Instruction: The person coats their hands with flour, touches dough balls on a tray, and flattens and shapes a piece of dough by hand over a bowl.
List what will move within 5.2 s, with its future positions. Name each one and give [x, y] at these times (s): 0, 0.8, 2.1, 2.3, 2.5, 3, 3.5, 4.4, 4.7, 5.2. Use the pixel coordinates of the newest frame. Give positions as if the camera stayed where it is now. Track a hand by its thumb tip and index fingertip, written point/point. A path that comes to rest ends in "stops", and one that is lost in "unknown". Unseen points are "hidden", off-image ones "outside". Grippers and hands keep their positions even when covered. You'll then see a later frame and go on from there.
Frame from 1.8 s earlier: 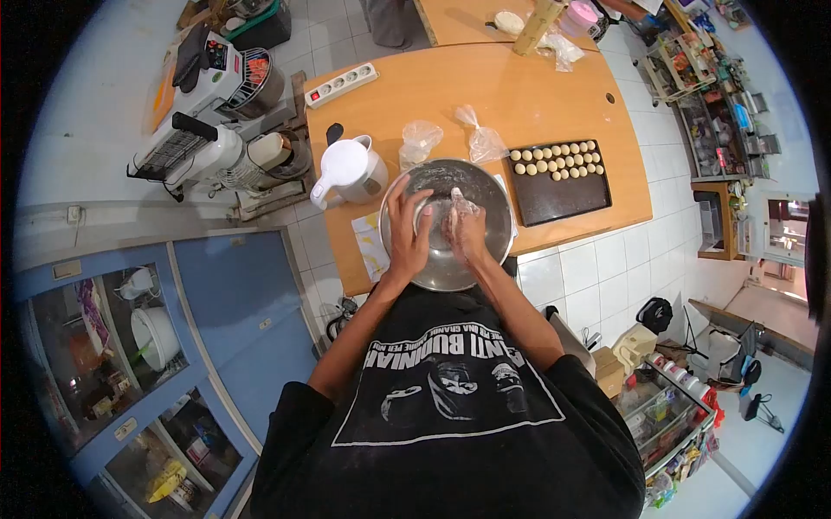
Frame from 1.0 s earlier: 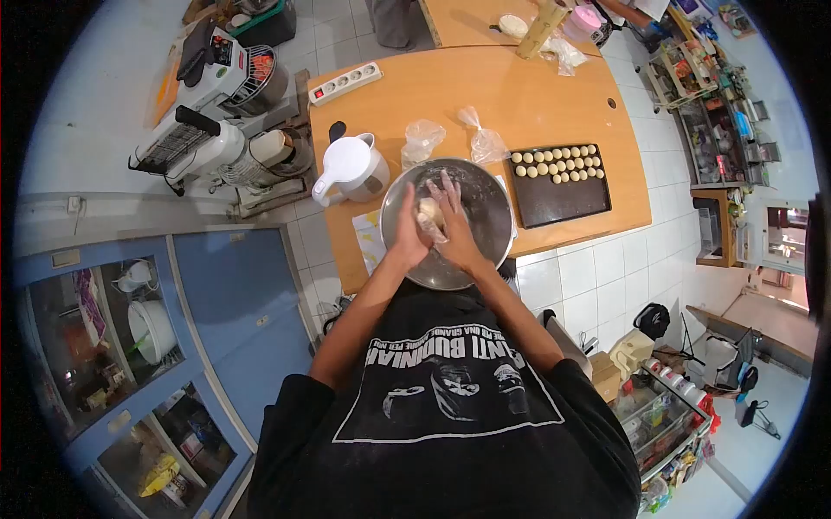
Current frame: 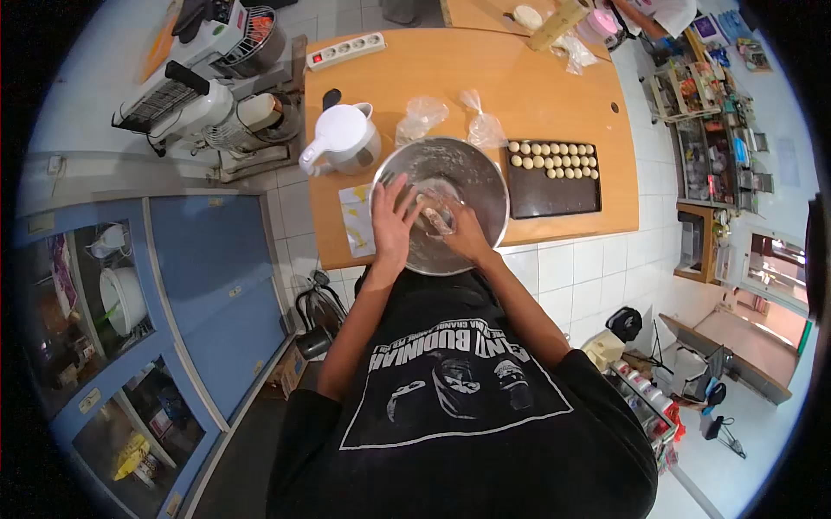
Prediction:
small round dough ball: [551, 173] [551, 173] [553, 175] [555, 181] [553, 185] [559, 201] [581, 184] hidden hidden hidden
small round dough ball: [560, 173] [560, 173] [561, 174] [563, 175] [563, 184] [584, 193] [589, 184] hidden hidden hidden
left hand: [373, 189]/[400, 178] [571, 194]/[567, 192] [557, 186]/[555, 171] [556, 188]/[556, 177] [557, 191]/[557, 178] [553, 188]/[564, 190] [574, 170]/[586, 167] [459, 189]/[479, 164] [402, 208]/[441, 157] [416, 190]/[425, 110]
right hand: [434, 217]/[431, 197] [572, 216]/[569, 211] [563, 185]/[566, 170] [563, 188]/[565, 174] [565, 192]/[569, 177] [589, 197]/[587, 187] [599, 190]/[601, 176] [486, 209]/[466, 136] [439, 226]/[437, 141] [442, 193]/[451, 113]

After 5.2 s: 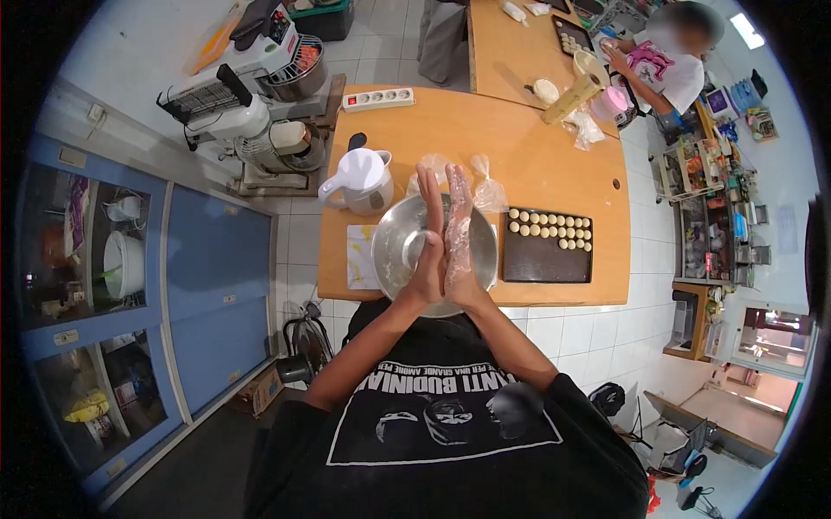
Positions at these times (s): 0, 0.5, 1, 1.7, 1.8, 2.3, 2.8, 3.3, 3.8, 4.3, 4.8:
left hand: [410, 222]/[430, 163] [441, 198]/[442, 149] [401, 208]/[445, 148] [409, 195]/[437, 143] [434, 198]/[439, 149] [403, 202]/[430, 170] [420, 201]/[422, 164] [425, 192]/[429, 150] [447, 196]/[431, 146] [440, 191]/[432, 144] [457, 218]/[452, 165]
right hand: [431, 230]/[450, 169] [464, 214]/[476, 161] [449, 219]/[460, 153] [437, 230]/[447, 156] unknown

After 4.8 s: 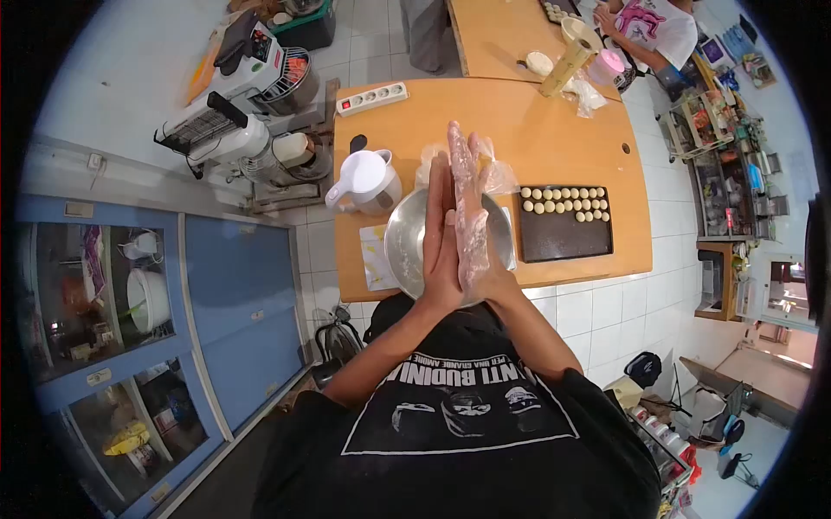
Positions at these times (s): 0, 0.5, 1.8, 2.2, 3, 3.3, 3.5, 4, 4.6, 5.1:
left hand: [454, 211]/[442, 157] [426, 203]/[431, 153] [457, 207]/[431, 151] [437, 184]/[433, 140] [498, 221]/[462, 170] [462, 196]/[448, 157] [484, 219]/[463, 169] [488, 213]/[464, 163] [485, 223]/[457, 178] [471, 213]/[456, 168]
right hand: [455, 219]/[448, 140] [430, 237]/[424, 151] [466, 220]/[452, 149] [464, 243]/[470, 157] [497, 241]/[486, 156] [504, 253]/[475, 167] [527, 248]/[484, 171] [513, 242]/[481, 170] [490, 246]/[467, 175] [462, 261]/[466, 175]

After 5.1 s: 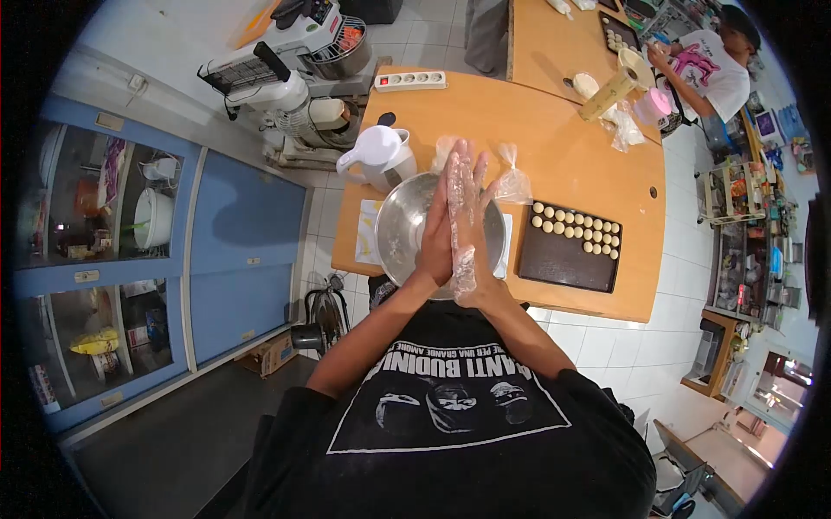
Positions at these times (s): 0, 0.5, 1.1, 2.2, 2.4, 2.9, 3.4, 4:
small round dough ball: hidden hidden hidden [437, 234] [437, 233] [430, 232] [427, 236] [418, 229]
left hand: [449, 199]/[449, 153] [462, 197]/[455, 156] [469, 214]/[467, 180] [424, 190]/[457, 177] [425, 190]/[460, 178] [415, 186]/[450, 173] [417, 185]/[452, 173] [397, 178]/[439, 162]
right hand: [424, 242]/[453, 160] [438, 250]/[459, 158] [427, 248]/[447, 150] [461, 254]/[450, 226] [460, 250]/[453, 224] [443, 248]/[441, 226] [441, 244]/[436, 225] [420, 269]/[419, 245]

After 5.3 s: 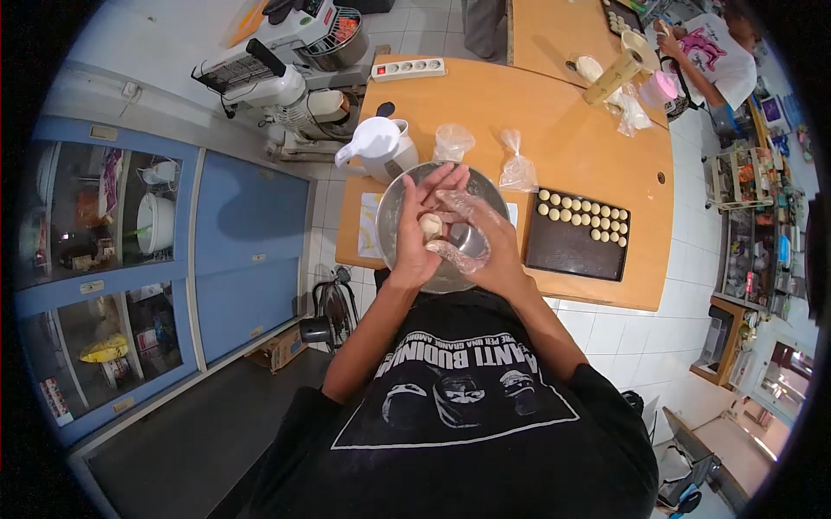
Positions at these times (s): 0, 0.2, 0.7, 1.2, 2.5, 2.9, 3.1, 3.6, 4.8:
small round dough ball: [431, 226] [429, 225] [422, 226] [447, 242] [448, 252] hidden hidden hidden [445, 217]
left hand: [403, 177]/[450, 162] [387, 179]/[443, 162] [390, 174]/[441, 155] [428, 185]/[469, 173] [369, 310]/[419, 126] [423, 268]/[436, 111] [447, 299]/[462, 131] [444, 185]/[438, 121] [434, 212]/[437, 203]
right hand: [440, 246]/[438, 214] [443, 241]/[440, 219] [432, 240]/[432, 221] [463, 201]/[463, 154] [452, 203]/[464, 106] [467, 230]/[458, 136] [470, 258]/[484, 122] [494, 232]/[471, 123] [450, 237]/[451, 208]

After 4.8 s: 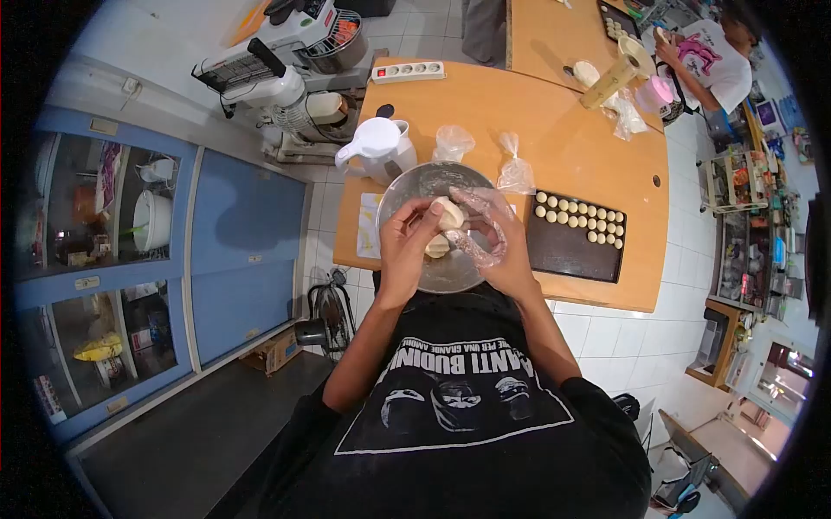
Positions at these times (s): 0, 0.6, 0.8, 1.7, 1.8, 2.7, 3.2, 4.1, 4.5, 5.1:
small round dough ball: [448, 214] [462, 226] [471, 212] [422, 226] [421, 222] [443, 212] [442, 228] [434, 230] [435, 230] [451, 222]
left hand: [438, 209]/[440, 201] [437, 211]/[447, 204] [430, 208]/[448, 206] [410, 194]/[438, 211] [403, 189]/[441, 191] [429, 210]/[437, 202] [423, 209]/[438, 212] [425, 231]/[422, 227] [419, 229]/[420, 225] [438, 229]/[434, 206]
right hand: [453, 233]/[455, 204] [448, 242]/[452, 198] [460, 231]/[469, 198] [474, 218]/[478, 182] [453, 230]/[455, 194] [449, 237]/[453, 208] [456, 239]/[451, 210] [445, 239]/[445, 210] [447, 233]/[442, 216] [460, 235]/[461, 212]

